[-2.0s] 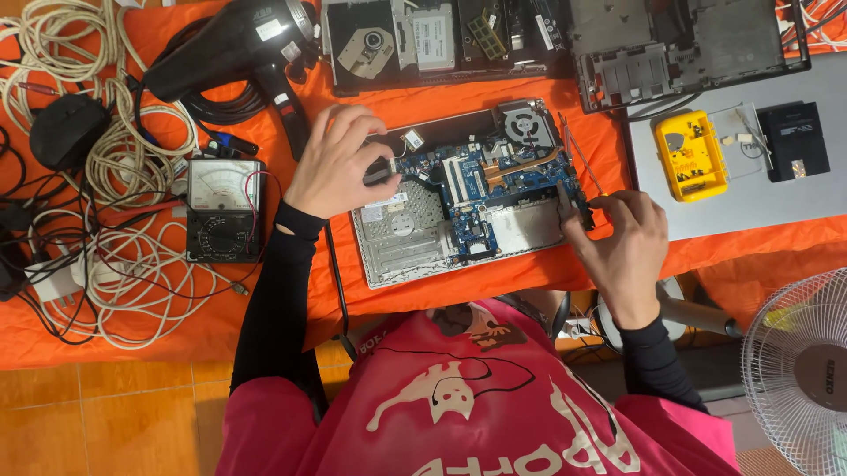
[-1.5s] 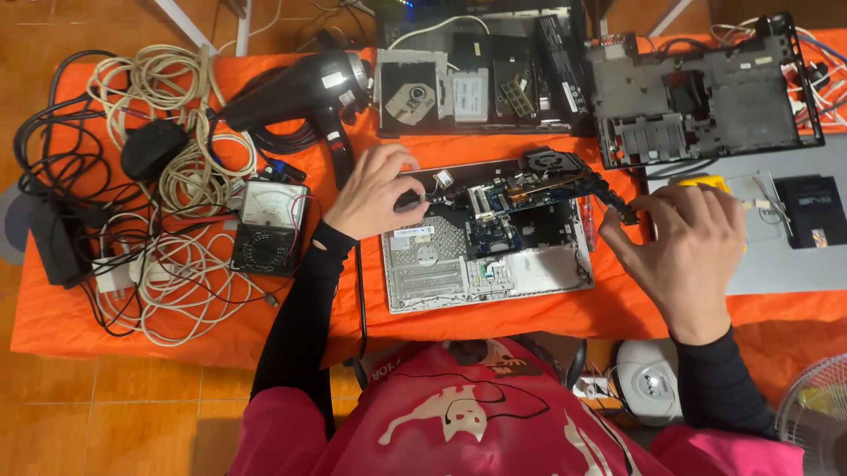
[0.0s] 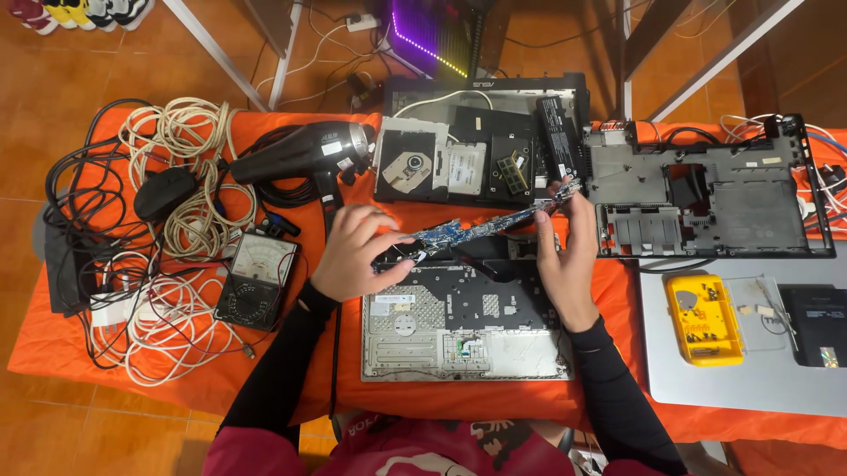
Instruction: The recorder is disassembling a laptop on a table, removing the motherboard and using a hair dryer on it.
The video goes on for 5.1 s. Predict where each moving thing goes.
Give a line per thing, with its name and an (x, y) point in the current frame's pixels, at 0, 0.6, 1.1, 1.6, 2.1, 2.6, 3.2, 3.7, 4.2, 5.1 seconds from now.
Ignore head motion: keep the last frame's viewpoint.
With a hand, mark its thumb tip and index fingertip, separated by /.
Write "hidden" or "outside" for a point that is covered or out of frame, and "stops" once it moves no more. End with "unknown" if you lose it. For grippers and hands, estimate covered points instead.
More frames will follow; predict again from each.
blue laptop motherboard with fan: (476, 230) (484, 223) (486, 235) (482, 232) (484, 227) (478, 228) (488, 228) (488, 226) (493, 225) (510, 223)
left hand: (412, 263)/(403, 244) (433, 254)/(427, 246) (427, 259)/(431, 253) (422, 251)/(423, 245) (404, 238)/(410, 238) (421, 253)/(407, 239) (430, 245)/(430, 232) (432, 244)/(424, 237) (426, 253)/(418, 235) (399, 245)/(396, 240)
right hand: (539, 214)/(564, 180) (547, 213)/(570, 175) (561, 216)/(565, 189) (557, 217)/(561, 205) (559, 214)/(561, 207) (552, 214)/(555, 212) (554, 217)/(557, 214) (555, 217)/(559, 210) (565, 216)/(567, 211) (592, 220)/(597, 214)

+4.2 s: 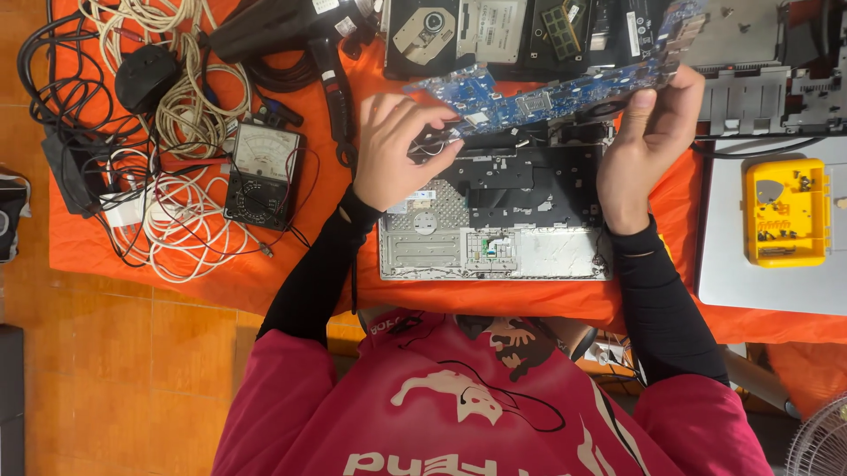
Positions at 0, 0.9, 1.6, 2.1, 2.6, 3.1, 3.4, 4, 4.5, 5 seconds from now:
blue laptop motherboard with fan: (543, 102) (567, 97) (609, 60) (554, 124) (511, 130) (508, 111) (497, 98) (492, 98) (476, 89) (450, 116)
left hand: (456, 142)/(447, 119) (424, 132)/(420, 126) (418, 164)/(426, 140) (428, 95)/(516, 110) (436, 92)/(472, 88) (420, 117)/(451, 74) (440, 139)/(431, 80) (418, 97)/(450, 83) (434, 114)/(455, 74) (423, 138)/(454, 50)
right hand: (643, 85)/(647, 78) (683, 88)/(691, 80) (732, 89)/(761, 68) (693, 136)/(713, 141) (577, 160)/(625, 164) (615, 112)/(625, 97) (633, 82)/(657, 32) (598, 91)/(560, 93) (572, 107)/(544, 97) (544, 132)/(517, 114)

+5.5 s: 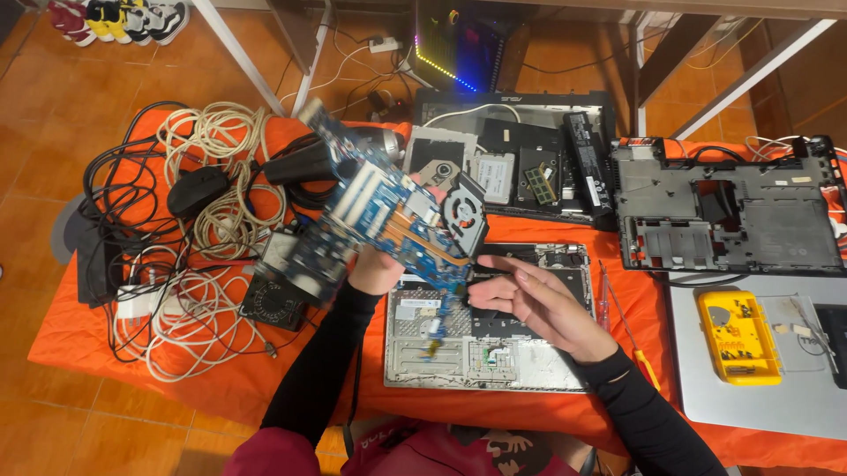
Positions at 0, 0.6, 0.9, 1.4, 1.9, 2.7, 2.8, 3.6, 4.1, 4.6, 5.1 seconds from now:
blue laptop motherboard with fan: (386, 216) (229, 206) (238, 202) (241, 197) (257, 201) (335, 207) (342, 210) (356, 208) (361, 213) (361, 209) (352, 203)
black hair dryer: (315, 161) (315, 161) (339, 163) (350, 148) (498, 191) (548, 253) (545, 255) (559, 238) (561, 239) (559, 240) (555, 240)
left hand: (387, 252)/(412, 180) (223, 229)/(261, 165) (213, 224)/(253, 155) (210, 223)/(255, 153) (231, 217)/(277, 156) (319, 234)/(374, 178) (323, 236)/(380, 182) (335, 233)/(390, 186) (342, 238)/(389, 189) (355, 241)/(379, 198) (351, 232)/(367, 188)
right hand: (521, 270)/(483, 260) (422, 236)/(415, 213) (365, 213)/(368, 198) (368, 193)/(376, 181) (515, 228)/(507, 220) (532, 284)/(535, 294) (530, 285)/(532, 292) (533, 273)/(534, 277) (532, 274)/(536, 276) (529, 277)/(533, 279) (526, 282)/(528, 287)

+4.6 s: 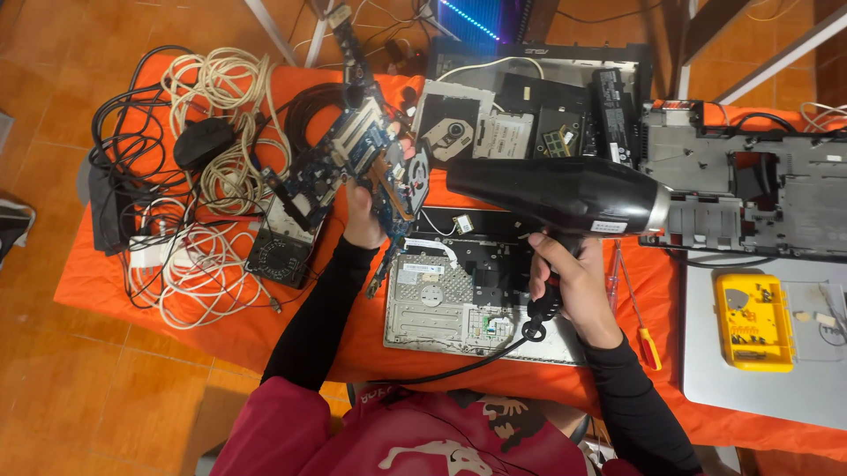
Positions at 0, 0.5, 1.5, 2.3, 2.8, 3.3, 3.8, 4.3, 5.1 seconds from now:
blue laptop motherboard with fan: (367, 163) (357, 155) (350, 152) (330, 146) (333, 145) (355, 153) (380, 163) (383, 160) (414, 181)
black hair dryer: (566, 194) (559, 196) (562, 198) (547, 205) (546, 205) (557, 207) (572, 216) (576, 230) (582, 222)
left hand: (359, 194)/(387, 152) (355, 185)/(374, 141) (349, 177)/(358, 131) (340, 170)/(335, 127) (346, 172)/(345, 129) (371, 186)/(355, 129) (401, 197)/(382, 135) (398, 192)/(374, 128) (414, 231)/(404, 150)
right hand: (535, 238)/(540, 240) (532, 243)/(534, 248) (532, 244)/(536, 253) (524, 254)/(526, 256) (525, 256)/(527, 262) (531, 256)/(533, 258) (541, 264)/(543, 259) (545, 276)/(543, 281) (549, 266)/(547, 261)

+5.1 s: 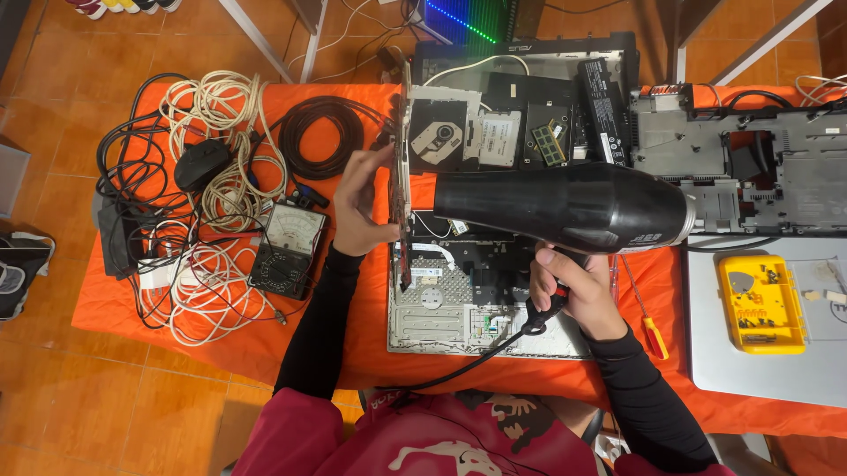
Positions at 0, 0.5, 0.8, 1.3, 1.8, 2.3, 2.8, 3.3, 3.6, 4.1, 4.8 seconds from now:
blue laptop motherboard with fan: (402, 178) (414, 202) (422, 210) (424, 212) (416, 199) (412, 190) (403, 180) (401, 183) (399, 184) (397, 181) (392, 173)
black hair dryer: (572, 208) (598, 195) (612, 190) (617, 181) (599, 186) (576, 192) (565, 194) (566, 188) (565, 187) (561, 186) (558, 187)
left hand: (406, 229)/(391, 148) (410, 245)/(409, 163) (414, 254)/(423, 174) (408, 258)/(424, 179) (405, 248)/(419, 172) (414, 235)/(415, 161) (411, 226)/(405, 151) (406, 237)/(414, 164) (405, 235)/(412, 164) (404, 229)/(411, 163) (398, 220)/(406, 151)
right hand: (545, 254)/(543, 249) (558, 239)/(561, 238) (572, 234)/(574, 231) (578, 227)/(580, 225) (564, 231)/(568, 227) (548, 239)/(551, 236) (540, 243)/(543, 238) (540, 236)/(546, 232) stops

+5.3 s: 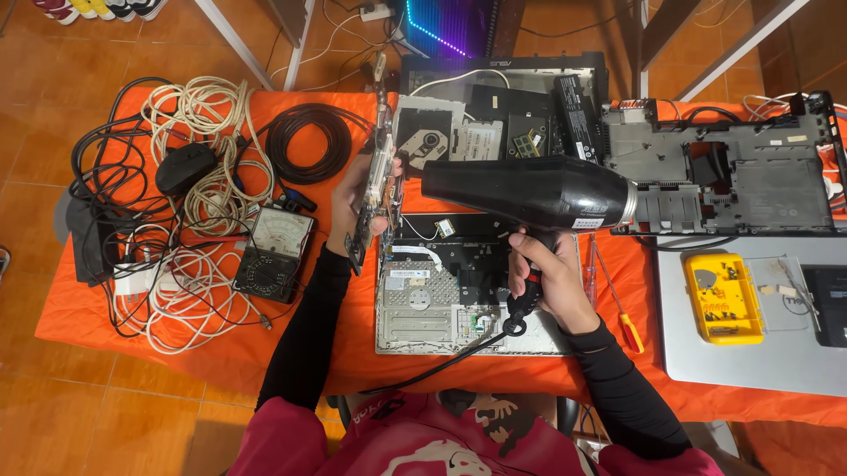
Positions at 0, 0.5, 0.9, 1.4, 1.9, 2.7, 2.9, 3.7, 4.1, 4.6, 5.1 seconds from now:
blue laptop motherboard with fan: (379, 175) (371, 175) (367, 173) (364, 178) (359, 186) (347, 201) (343, 196) (353, 204) (352, 195) (348, 187) (345, 187)
black hair dryer: (536, 193) (532, 193) (534, 192) (537, 199) (538, 204) (552, 217) (548, 212) (554, 203) (554, 198) (564, 196) (555, 201)
left hand: (383, 222)/(388, 154) (377, 219)/(385, 152) (372, 216)/(379, 148) (373, 218)/(374, 176) (368, 215)/(368, 206) (358, 231)/(359, 223) (354, 229)/(358, 210) (363, 245)/(365, 230) (360, 227)/(364, 223) (350, 217)/(373, 199) (332, 212)/(356, 173)
right hand: (516, 238)/(519, 237) (512, 238)/(516, 237) (511, 238)/(518, 237) (516, 244)/(520, 242) (521, 252)/(524, 248) (537, 260)/(540, 255) (532, 256)/(534, 254) (526, 245)/(529, 241) (525, 240)/(529, 236) (539, 238)/(542, 235) (531, 241)/(532, 241)

